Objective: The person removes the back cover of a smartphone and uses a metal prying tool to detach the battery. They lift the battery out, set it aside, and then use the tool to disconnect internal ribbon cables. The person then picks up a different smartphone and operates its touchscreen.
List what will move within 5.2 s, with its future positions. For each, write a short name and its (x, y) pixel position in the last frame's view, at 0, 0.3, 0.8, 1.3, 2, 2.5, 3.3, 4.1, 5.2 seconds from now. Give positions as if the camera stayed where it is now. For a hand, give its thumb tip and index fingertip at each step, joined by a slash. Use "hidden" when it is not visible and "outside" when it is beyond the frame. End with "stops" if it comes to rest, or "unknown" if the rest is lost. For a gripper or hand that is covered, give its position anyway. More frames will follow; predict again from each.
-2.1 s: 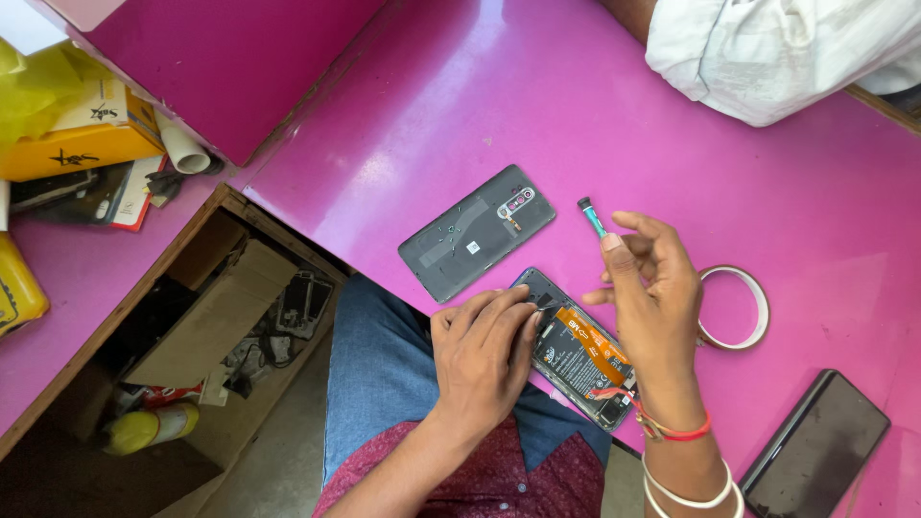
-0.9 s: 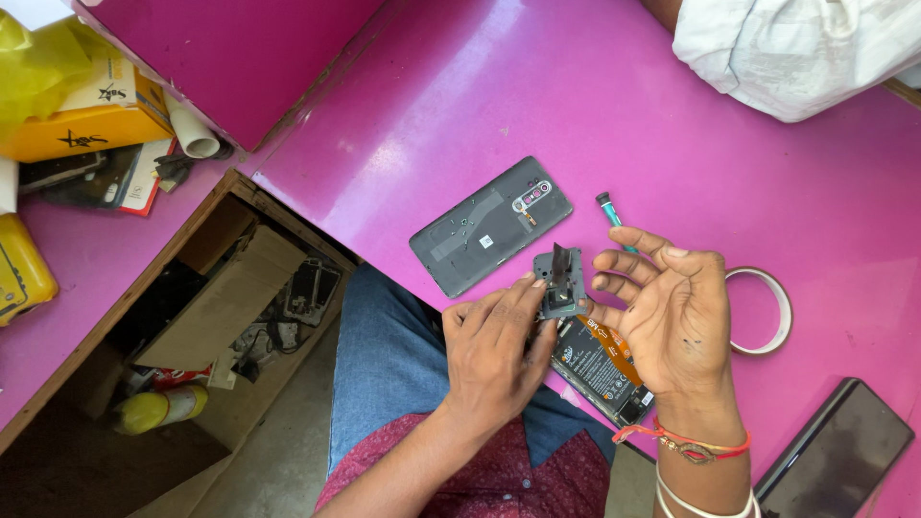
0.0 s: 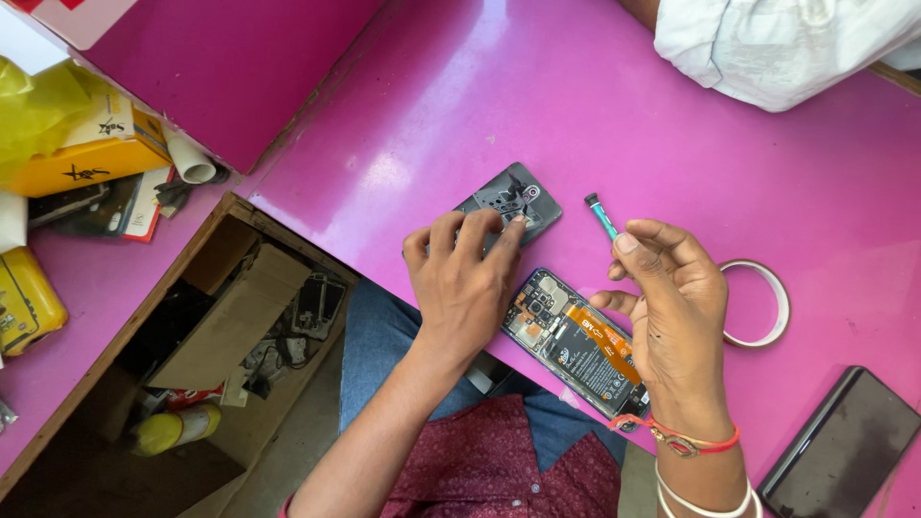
opened blue smartphone: (576, 348) (576, 348) (576, 348) (560, 345) (543, 379) (548, 400) (545, 399) (551, 409) (545, 418)
black phone battery: (580, 358) (580, 358) (580, 358) (569, 365) (537, 408) (538, 429) (534, 428) (533, 444) (524, 460)
left hand: (516, 244)/(518, 216) (523, 243)/(520, 217) (511, 373)/(501, 352) (539, 417)/(538, 390) (486, 371)/(549, 375) (497, 402)/(564, 389) (498, 398)/(567, 392) (486, 396)/(553, 415) (475, 429)/(560, 418)
right hand: (628, 246)/(629, 228) (628, 251)/(629, 236) (569, 394)/(626, 295) (553, 397)/(635, 307) (621, 450)/(686, 396) (675, 479)/(705, 423) (705, 489)/(711, 409) outside/(679, 502) (548, 485)/(547, 479)

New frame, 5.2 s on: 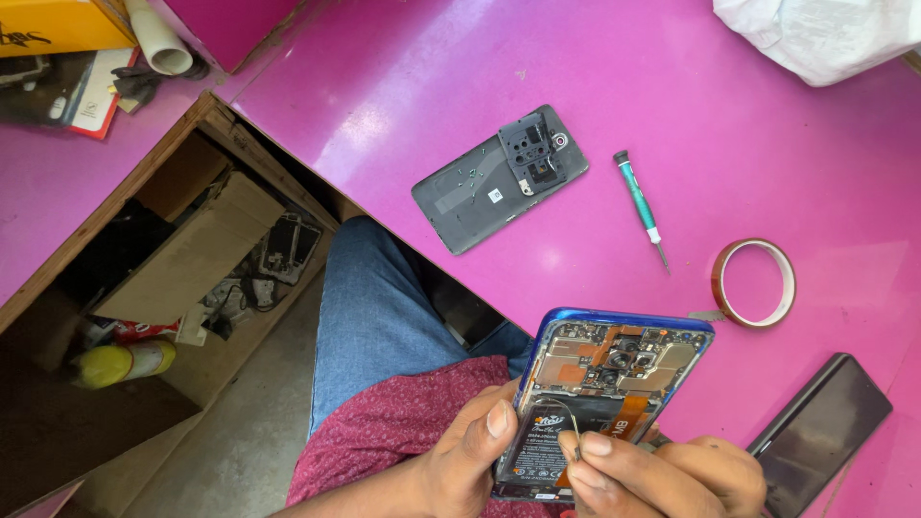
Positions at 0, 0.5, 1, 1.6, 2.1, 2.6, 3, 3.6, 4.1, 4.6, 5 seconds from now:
opened blue smartphone: (597, 407) (568, 405) (539, 384) (546, 380) (548, 391) (556, 408) (558, 408) (553, 405) (536, 378) (546, 370) (545, 362)
small metal prying blade: (705, 315) (705, 315) (705, 315) (610, 362) (652, 375) (633, 408) (587, 397) (644, 385) (632, 387) (646, 395) (653, 397)
black phone battery: (554, 442) (540, 418) (525, 411) (526, 411) (530, 422) (534, 441) (538, 441) (533, 433) (523, 403) (533, 397) (533, 390)
left hand: (504, 409)/(590, 394) (554, 443)/(566, 349) (508, 380)/(541, 318) (523, 378)/(547, 323) (526, 388)/(555, 334) (538, 418)/(568, 349) (539, 417)/(566, 342) (519, 409)/(571, 346) (492, 335)/(557, 317) (492, 319)/(574, 310) (488, 310)/(576, 305)
right hand: (574, 467)/(581, 466) (546, 434)/(604, 472) (693, 383)/(718, 343) (601, 396)/(610, 381) (653, 381)/(672, 370) (642, 433)/(653, 410) (596, 423)/(610, 397) (651, 399)/(670, 382) (640, 402)/(650, 387) (654, 407)/(670, 396) (656, 408)/(667, 383)

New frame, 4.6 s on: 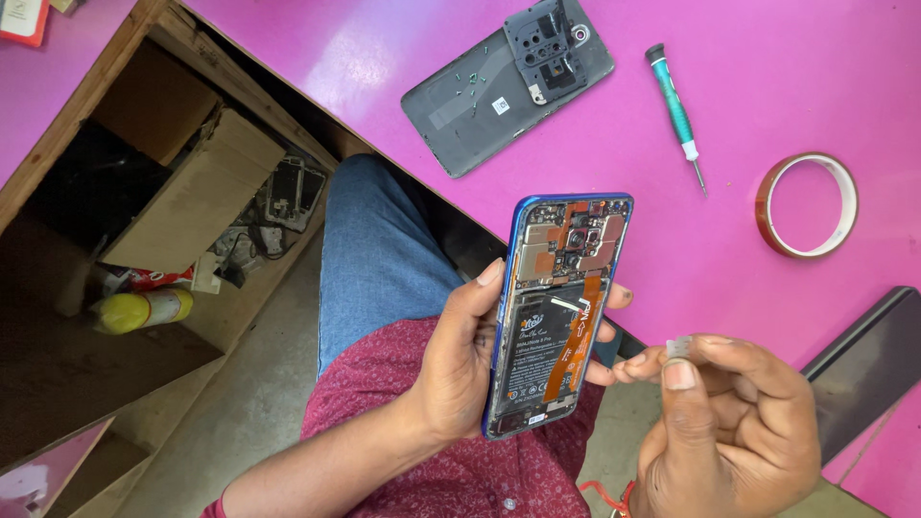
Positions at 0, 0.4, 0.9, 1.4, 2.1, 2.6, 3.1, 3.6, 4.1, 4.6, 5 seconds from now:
opened blue smartphone: (557, 317) (557, 307) (560, 305) (575, 316) (572, 311) (550, 427) (542, 337) (510, 357) (500, 376) (505, 375) (499, 367)
small metal prying blade: (678, 348) (687, 350) (598, 355) (563, 331) (566, 334) (663, 305) (717, 314) (641, 366) (622, 371) (619, 369) (606, 362)
black phone battery: (541, 347) (541, 338) (546, 340) (550, 354) (552, 348) (530, 431) (556, 340) (533, 369) (535, 390) (539, 387) (533, 379)
left hand: (493, 257)/(594, 247) (489, 248)/(597, 241) (501, 258)/(590, 240) (512, 277)/(603, 250) (509, 264)/(604, 246) (594, 351)/(596, 444) (436, 353)/(585, 238) (463, 363)/(586, 273) (459, 415)/(591, 303) (486, 411)/(596, 310) (470, 395)/(584, 314)
right hand: (685, 359)/(707, 347) (688, 360)/(704, 332) (598, 375)/(632, 338) (562, 367)/(594, 335) (576, 369)/(598, 342) (672, 325)/(709, 312) (709, 337)/(748, 324) (642, 374)/(665, 338) (629, 402)/(662, 380) (624, 394)/(656, 380) (607, 383)/(644, 366)

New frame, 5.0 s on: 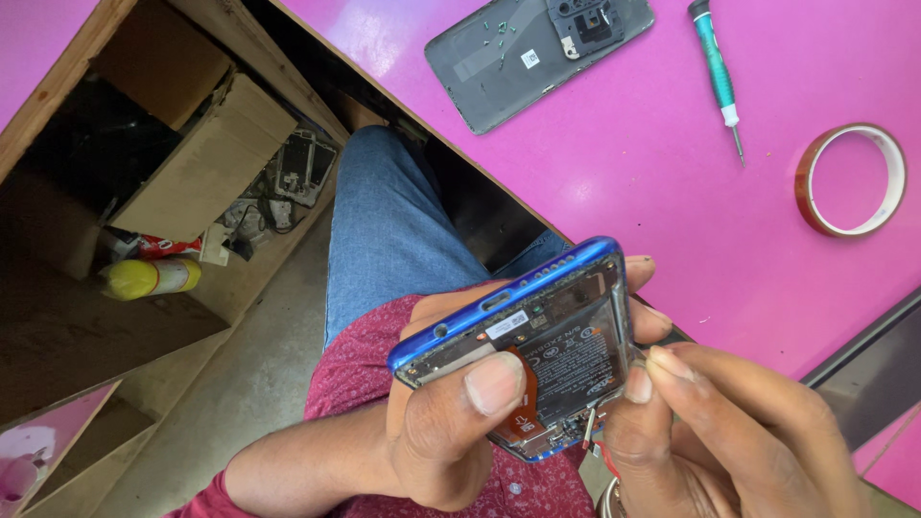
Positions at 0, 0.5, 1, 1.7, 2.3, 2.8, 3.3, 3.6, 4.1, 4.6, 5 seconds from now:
opened blue smartphone: (527, 350) (524, 343) (519, 342) (517, 346) (512, 341) (510, 342) (500, 335) (492, 332) (490, 335) (511, 341) (521, 342)
small metal prying blade: (636, 353) (633, 350) (632, 352) (635, 370) (630, 370) (629, 375) (634, 388) (670, 429) (685, 456) (631, 354) (623, 339)
black phone battery: (563, 364) (558, 359) (553, 357) (553, 360) (546, 356) (544, 357) (527, 347) (513, 339) (508, 339) (544, 354) (556, 357)
left hand: (498, 376)/(617, 299) (496, 356)/(610, 283) (488, 355)/(605, 285) (468, 363)/(606, 277) (470, 355)/(543, 313) (462, 350)/(599, 269) (445, 327)/(588, 256) (405, 292)/(580, 245) (382, 284)/(566, 243) (487, 324)/(603, 259) (515, 341)/(601, 266)
right hand: (633, 375)/(677, 359) (634, 381)/(668, 355) (630, 390)/(669, 357) (634, 381)/(645, 382) (639, 389)/(609, 402) (618, 390)/(632, 383) (627, 401)/(666, 388) (681, 416)/(715, 417) (694, 439)/(736, 435) (630, 374)/(663, 359) (617, 355)/(637, 336)

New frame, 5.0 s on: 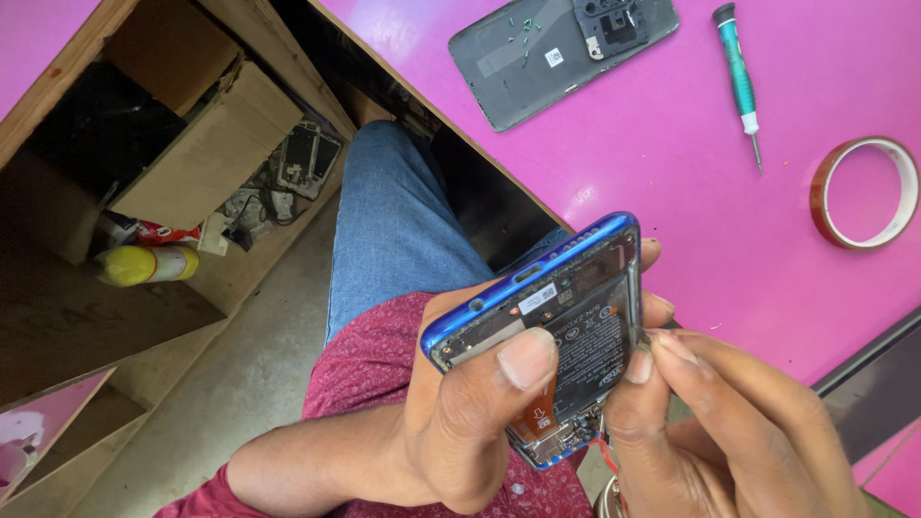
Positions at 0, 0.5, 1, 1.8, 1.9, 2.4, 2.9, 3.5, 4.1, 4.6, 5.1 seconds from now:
opened blue smartphone: (544, 341) (547, 347) (539, 335) (522, 258) (523, 255) (500, 267) stops
small metal prying blade: (642, 341) (633, 343) (630, 340) (623, 298) (624, 285) (598, 268) (607, 295) (607, 300) (610, 296) stops
black phone battery: (580, 357) (582, 358) (573, 349) (536, 245) (536, 240) (526, 262) stops
left hand: (542, 339)/(624, 267) (545, 364)/(613, 290) (521, 341)/(614, 269) (463, 168)/(575, 156) (458, 158)/(575, 149) (462, 228)/(553, 174) (461, 240)/(548, 178) (455, 234)/(547, 175) (336, 230)/(530, 158) (311, 248)/(537, 151) (312, 231)/(542, 156)
right hand: (634, 357)/(658, 339) (622, 344)/(612, 352) (616, 359)/(620, 369) (713, 313)/(638, 249) (764, 316)/(645, 239) (608, 284)/(631, 256) (616, 302)/(641, 274) (612, 309)/(635, 278) (619, 306)/(644, 272) (632, 309)/(642, 283) (632, 310)/(643, 284)

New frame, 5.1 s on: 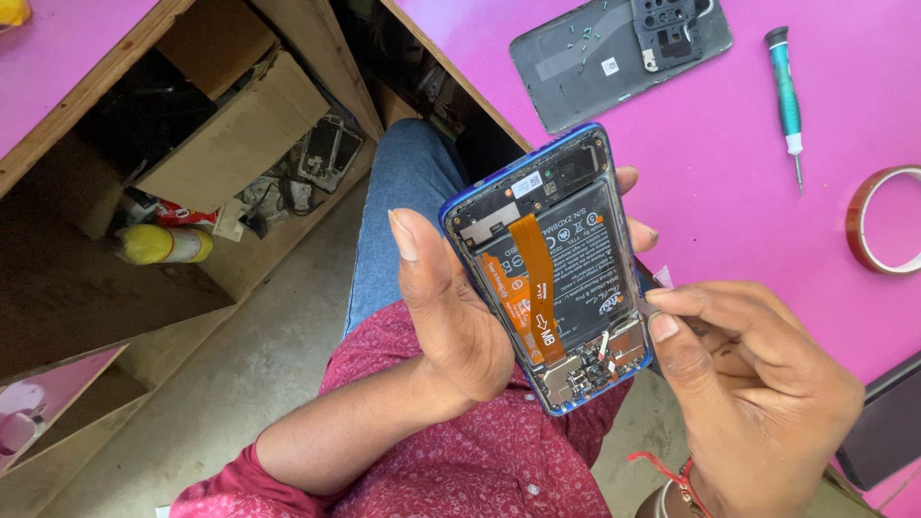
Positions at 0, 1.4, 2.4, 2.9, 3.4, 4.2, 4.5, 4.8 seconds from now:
opened blue smartphone: (548, 270) (625, 331) (626, 277) (626, 281) (626, 278) (625, 265) stops
small metal prying blade: (646, 307) (791, 225) hidden hidden (814, 255) stops
black phone battery: (571, 268) (602, 350) (602, 293) (602, 298) (603, 301) (612, 295) (622, 299) (622, 303)
left hand: (378, 216)/(590, 166) (607, 326)/(629, 267) (619, 293)/(614, 212) (615, 301)/(615, 219) (630, 355)/(619, 216) (628, 344)/(619, 197) (628, 346)/(616, 195) (618, 347)/(613, 199)
right hand: (661, 321)/(674, 297) (777, 246)/(799, 234) (745, 328)/(789, 303) (749, 329)/(793, 297) (778, 307)/(815, 292) (653, 296)/(674, 282) (649, 308)/(693, 279) (630, 321)/(692, 259)

